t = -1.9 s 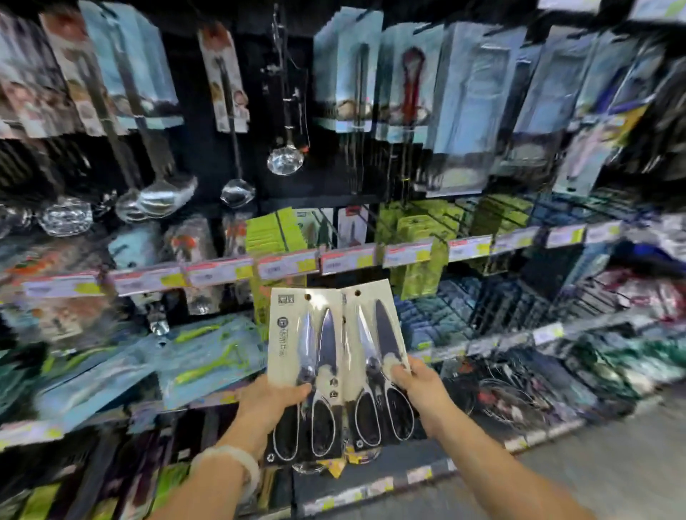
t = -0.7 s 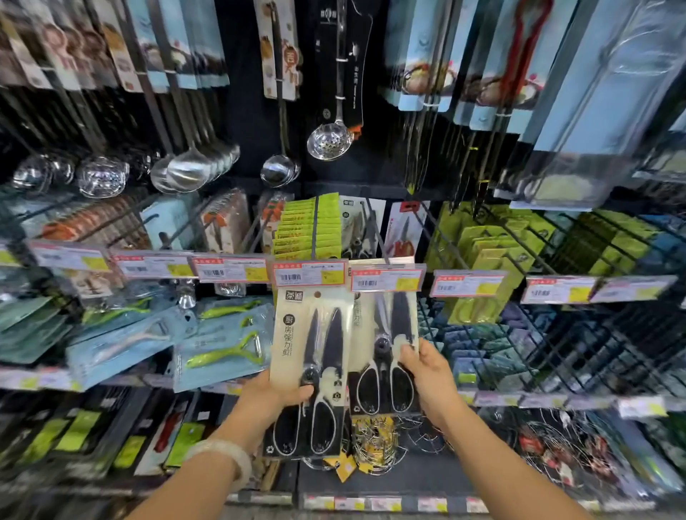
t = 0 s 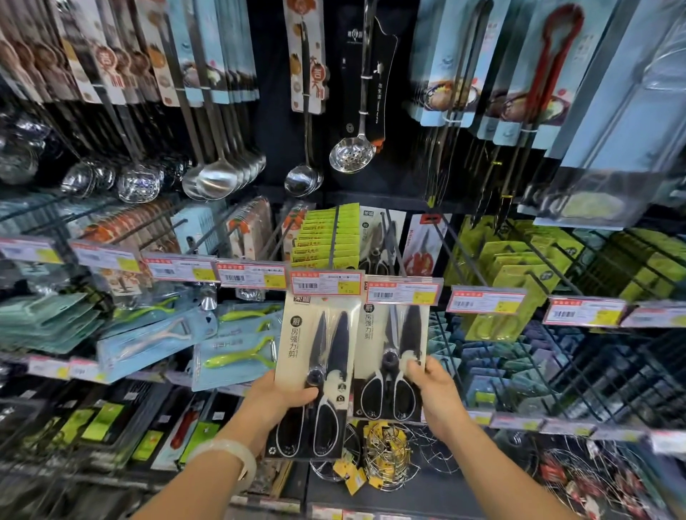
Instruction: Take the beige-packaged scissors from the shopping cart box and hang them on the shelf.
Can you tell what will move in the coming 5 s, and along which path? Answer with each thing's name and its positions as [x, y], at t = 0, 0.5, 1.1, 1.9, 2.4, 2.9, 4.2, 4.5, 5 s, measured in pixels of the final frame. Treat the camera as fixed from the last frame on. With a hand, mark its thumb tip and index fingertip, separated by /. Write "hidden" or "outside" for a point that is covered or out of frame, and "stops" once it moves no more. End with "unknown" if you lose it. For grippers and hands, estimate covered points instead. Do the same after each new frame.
beige-packaged scissors: [390, 348] [393, 326] [381, 245] [381, 245] [381, 245] [381, 245] hidden hidden hidden
beige-packaged scissors: [315, 373] [316, 371] [379, 354] [381, 348] [381, 351] [383, 360] [366, 250] [366, 250] hidden
left hand: [318, 396]/[309, 378] [322, 394]/[308, 375] [355, 356]/[355, 364] [357, 349]/[359, 360] [358, 353]/[364, 360] [360, 357]/[366, 359] [291, 389]/[274, 341] [51, 480]/[27, 421] outside
right hand: [406, 363]/[401, 358] [411, 337]/[416, 347] [406, 342]/[403, 336] [403, 334]/[403, 318] [404, 336]/[401, 320] [405, 341]/[401, 325] [318, 382]/[323, 348] [118, 452]/[100, 406] outside

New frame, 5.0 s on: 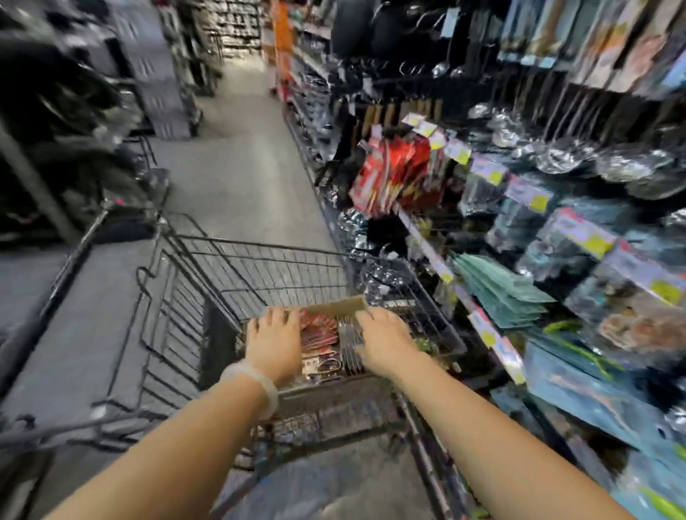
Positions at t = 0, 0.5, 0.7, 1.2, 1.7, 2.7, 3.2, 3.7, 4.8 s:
beige-packaged scissors: [322, 366] [322, 366] [322, 366] [299, 372] [293, 360] [256, 361] [256, 362] [255, 312] outside
beige-packaged scissors: hidden hidden hidden hidden hidden [296, 366] [299, 366] [315, 287] outside
left hand: [296, 343]/[293, 302] [273, 354]/[262, 335] [279, 357]/[267, 347] [282, 368]/[276, 372] [279, 368]/[275, 372] [250, 366]/[246, 365] [250, 369]/[246, 364] [249, 323]/[244, 316] outside
right hand: [356, 343]/[358, 312] [311, 334]/[308, 319] [310, 349]/[305, 342] [294, 380]/[291, 366] [290, 351]/[290, 352] [304, 368]/[301, 348] [311, 365]/[306, 365] [329, 291]/[326, 289] outside

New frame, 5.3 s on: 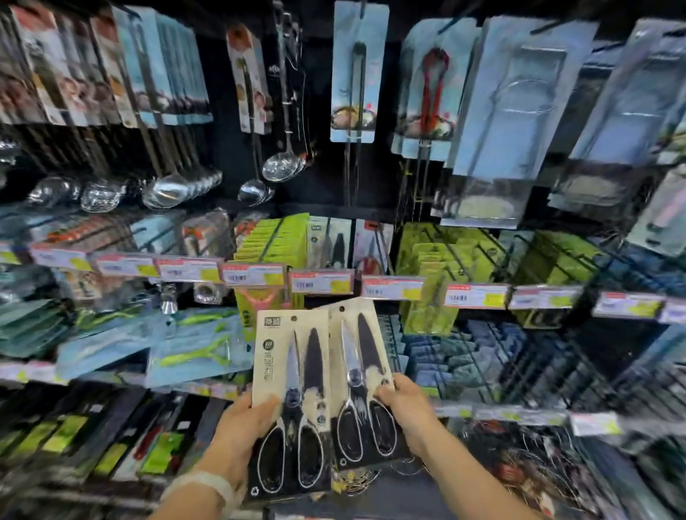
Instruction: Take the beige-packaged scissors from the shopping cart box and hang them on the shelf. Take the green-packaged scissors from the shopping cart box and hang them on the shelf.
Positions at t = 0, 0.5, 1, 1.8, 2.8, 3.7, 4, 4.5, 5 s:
beige-packaged scissors: [292, 401] [246, 381] [250, 369] [268, 376] [319, 334] hidden hidden hidden hidden
beige-packaged scissors: [359, 381] [322, 349] [326, 342] [324, 279] [324, 279] hidden hidden hidden hidden
left hand: [276, 402]/[278, 398] [231, 379]/[236, 376] [237, 367]/[243, 361] [252, 375]/[256, 369] [300, 329]/[297, 334] outside outside outside outside
right hand: [377, 392]/[372, 389] [340, 358]/[337, 355] [340, 352]/[335, 348] [321, 332]/[321, 338] [335, 320]/[343, 314] [11, 473]/outside outside outside outside

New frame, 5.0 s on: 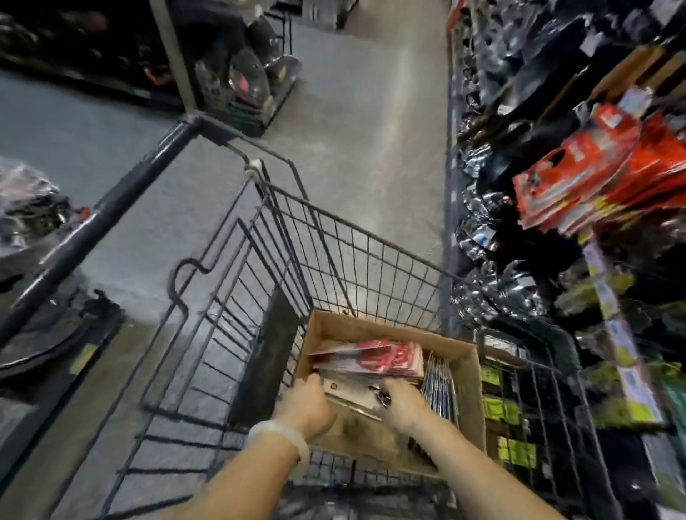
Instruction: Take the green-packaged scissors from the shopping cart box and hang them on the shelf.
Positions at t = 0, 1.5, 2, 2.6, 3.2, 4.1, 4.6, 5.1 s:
beige-packaged scissors: [354, 395] [337, 401] [417, 369] [423, 377] [448, 388] hidden hidden hidden
beige-packaged scissors: hidden hidden [355, 394] [349, 408] [353, 382] hidden hidden hidden
left hand: [333, 403]/[324, 382] [325, 409]/[321, 408] [361, 394]/[360, 405] [353, 402]/[356, 416] [341, 364]/[340, 365] unknown
right hand: [374, 406]/[379, 384] [369, 399]/[371, 398] [416, 382]/[418, 374] [424, 388]/[425, 379] [439, 392]/[446, 381] unknown

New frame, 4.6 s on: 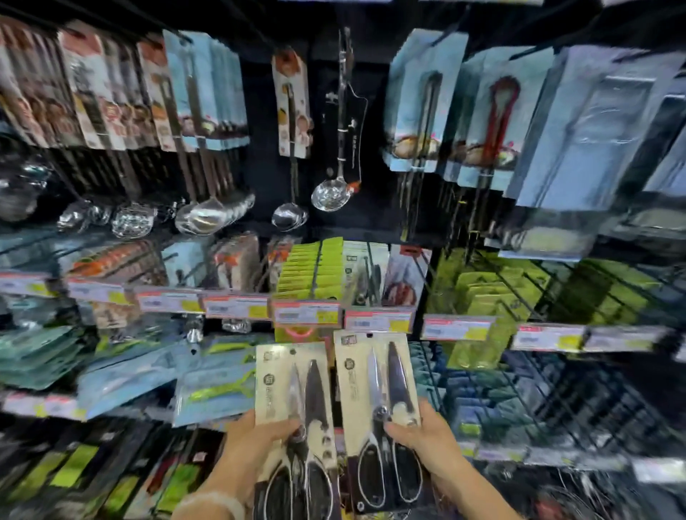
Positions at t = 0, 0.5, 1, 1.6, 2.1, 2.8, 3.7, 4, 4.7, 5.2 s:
beige-packaged scissors: [378, 416] [376, 376] [370, 359] [362, 281] [362, 281] hidden hidden hidden hidden hidden
beige-packaged scissors: [297, 432] [295, 421] [297, 417] [359, 405] [366, 393] [363, 292] stops
left hand: [301, 425]/[292, 412] [302, 414]/[290, 400] [303, 410]/[293, 397] [343, 369]/[348, 374] [350, 359]/[357, 364] [262, 408]/[243, 380] outside outside outside outside
right hand: [379, 420]/[391, 401] [374, 391]/[379, 370] [382, 358]/[388, 362] [379, 388]/[375, 379] [384, 372]/[381, 361] [281, 414]/[283, 384] outside outside outside outside

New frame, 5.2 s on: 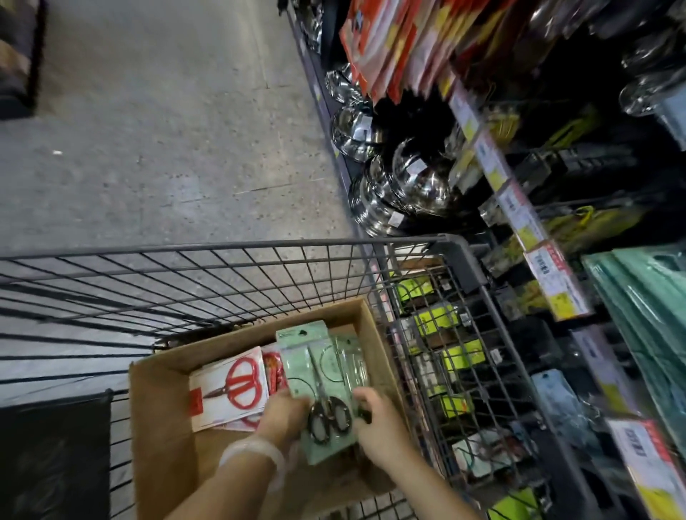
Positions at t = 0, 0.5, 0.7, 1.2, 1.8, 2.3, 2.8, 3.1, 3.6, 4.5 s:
green-packaged scissors: [316, 391] [281, 416] [281, 419] [253, 427] outside hidden hidden hidden hidden hidden
green-packaged scissors: hidden [348, 389] [344, 394] [328, 399] outside hidden hidden hidden hidden hidden
left hand: [307, 403]/[310, 402] [265, 425]/[275, 418] [267, 431]/[279, 424] [235, 437]/[241, 432] outside unknown
right hand: [356, 423]/[350, 394] [332, 408]/[363, 389] [317, 419]/[354, 395] [325, 426]/[356, 390] outside unknown

